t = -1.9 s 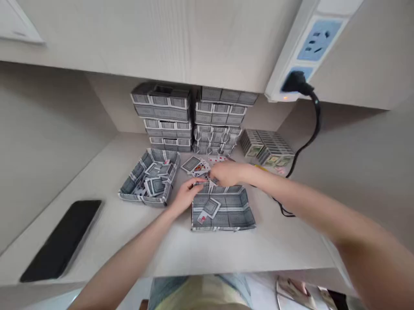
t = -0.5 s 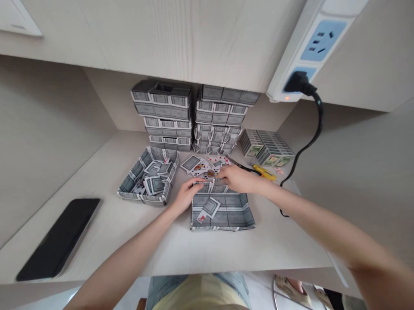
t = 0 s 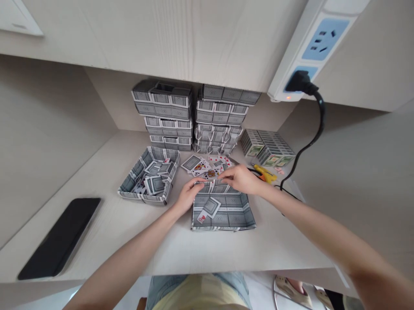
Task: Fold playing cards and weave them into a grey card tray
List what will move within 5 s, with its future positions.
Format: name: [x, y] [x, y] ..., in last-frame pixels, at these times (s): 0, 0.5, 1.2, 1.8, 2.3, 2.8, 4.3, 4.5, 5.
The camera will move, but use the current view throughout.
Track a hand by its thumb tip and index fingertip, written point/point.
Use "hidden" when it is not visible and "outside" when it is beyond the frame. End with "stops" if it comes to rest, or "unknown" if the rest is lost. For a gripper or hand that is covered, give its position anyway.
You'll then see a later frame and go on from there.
grey woven playing-card tray: [222, 207] [223, 207] [224, 208] [224, 209] [225, 207] [226, 208] [226, 214] stops
left hand: [204, 184]/[207, 184] [204, 185]/[208, 185] [204, 185]/[209, 184] [205, 185]/[210, 185] [211, 194]/[210, 187] [211, 188]/[207, 188] [215, 191]/[210, 192] [214, 191]/[209, 191] [217, 192]/[212, 193]
right hand: [223, 181]/[218, 181] [224, 183]/[227, 185] [222, 181]/[222, 184] [225, 183]/[222, 187] [223, 183]/[220, 185] [224, 185]/[224, 187] [226, 184]/[222, 188] [228, 188]/[223, 190] [227, 188]/[220, 187]

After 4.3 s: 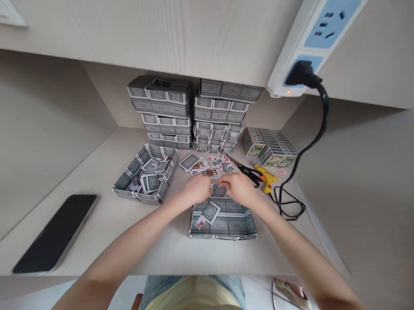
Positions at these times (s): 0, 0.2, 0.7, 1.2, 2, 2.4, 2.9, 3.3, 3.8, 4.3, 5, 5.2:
grey woven playing-card tray: [223, 215] [222, 215] [223, 215] [223, 213] [221, 216] [214, 211] [213, 210] [211, 210] stops
folded grey-backed playing cards with red heart: [209, 214] [209, 214] [209, 214] [209, 214] [209, 214] [207, 223] [237, 184] [239, 179] [235, 184] [225, 182] stops
left hand: [212, 192]/[207, 192] [211, 191]/[207, 191] [214, 192]/[210, 193] [217, 191]/[214, 192] [217, 190]/[214, 191] [213, 189]/[209, 185] [209, 190]/[210, 188] [228, 186]/[226, 186] [227, 185]/[226, 186] [220, 190]/[218, 189] [220, 188]/[220, 184] [220, 189]/[220, 185]
right hand: [224, 184]/[220, 188] [225, 188]/[220, 191] [225, 188]/[218, 188] [236, 180]/[230, 179] [225, 194]/[224, 194] [213, 226]/[204, 215] [244, 185]/[232, 184] [244, 183]/[239, 172] [243, 184]/[238, 184] [231, 185]/[231, 187] [231, 186]/[228, 186] [229, 186]/[227, 188]

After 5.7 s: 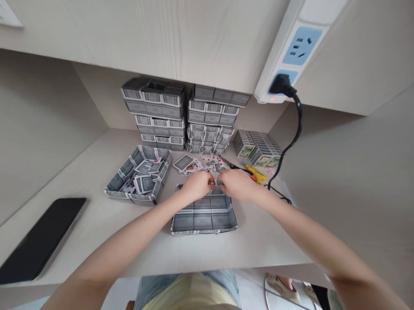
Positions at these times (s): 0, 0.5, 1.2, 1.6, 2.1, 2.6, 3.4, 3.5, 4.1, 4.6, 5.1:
left hand: [213, 187]/[213, 185] [213, 187]/[214, 186] [212, 186]/[211, 186] [213, 186]/[212, 183] [213, 188]/[214, 184] [215, 187]/[214, 186] [209, 192]/[206, 189] [209, 191]/[206, 189] stops
right hand: [222, 185]/[223, 185] [222, 184]/[221, 185] [224, 187]/[219, 183] [225, 187]/[218, 183] [223, 186]/[221, 185] [226, 185]/[222, 183] [224, 183]/[223, 184] [223, 182]/[221, 183] [220, 181]/[216, 180] [222, 185]/[220, 185] [221, 182]/[218, 182]

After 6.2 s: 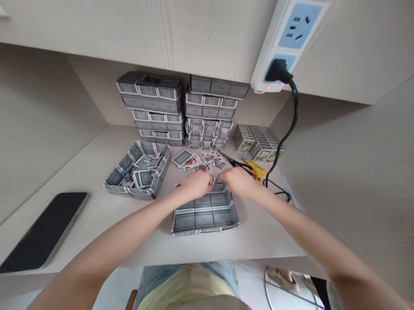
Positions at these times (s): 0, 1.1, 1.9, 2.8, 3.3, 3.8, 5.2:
grey woven playing-card tray: [205, 208] [205, 212] [205, 214] [207, 204] [214, 213] [207, 197] [213, 213]
left hand: [213, 187]/[208, 186] [216, 188]/[209, 188] [214, 191]/[209, 188] [204, 179]/[208, 179] [194, 177]/[208, 179] [204, 175]/[197, 157] [209, 186]/[206, 169]
right hand: [227, 183]/[224, 184] [225, 186]/[221, 187] [223, 183]/[218, 185] [227, 170]/[224, 168] [200, 180]/[201, 182] [217, 167]/[207, 169] [214, 171]/[205, 183]

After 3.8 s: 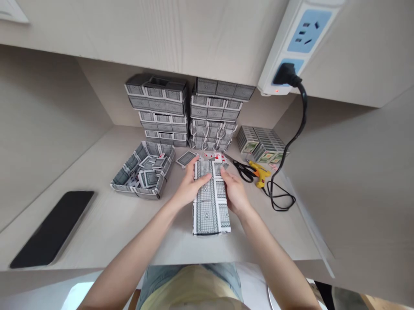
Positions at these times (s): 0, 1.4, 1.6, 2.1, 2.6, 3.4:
grey woven playing-card tray: [212, 198] [219, 214] [220, 215] [218, 214] [207, 210] [201, 207]
left hand: [209, 176]/[201, 158] [214, 187]/[211, 170] [210, 184]/[210, 170] [204, 176]/[203, 167] [199, 186]/[205, 183] [201, 186]/[199, 184]
right hand: [222, 168]/[212, 170] [219, 172]/[210, 184] [219, 174]/[210, 186] [214, 175]/[201, 181] [213, 178]/[205, 177] [217, 178]/[214, 182]

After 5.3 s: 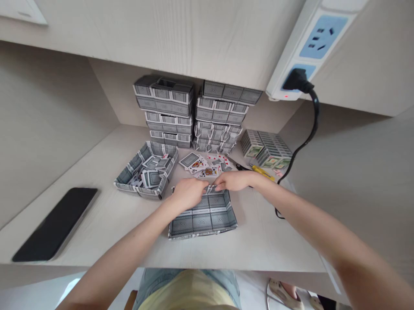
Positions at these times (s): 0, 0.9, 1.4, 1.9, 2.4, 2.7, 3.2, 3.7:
right hand: [217, 189]/[221, 194] [218, 186]/[220, 187] [217, 187]/[217, 186] [223, 186]/[220, 187] [231, 194]/[222, 192] [227, 195]/[219, 191] [224, 196]/[219, 191] [220, 197]/[216, 194]

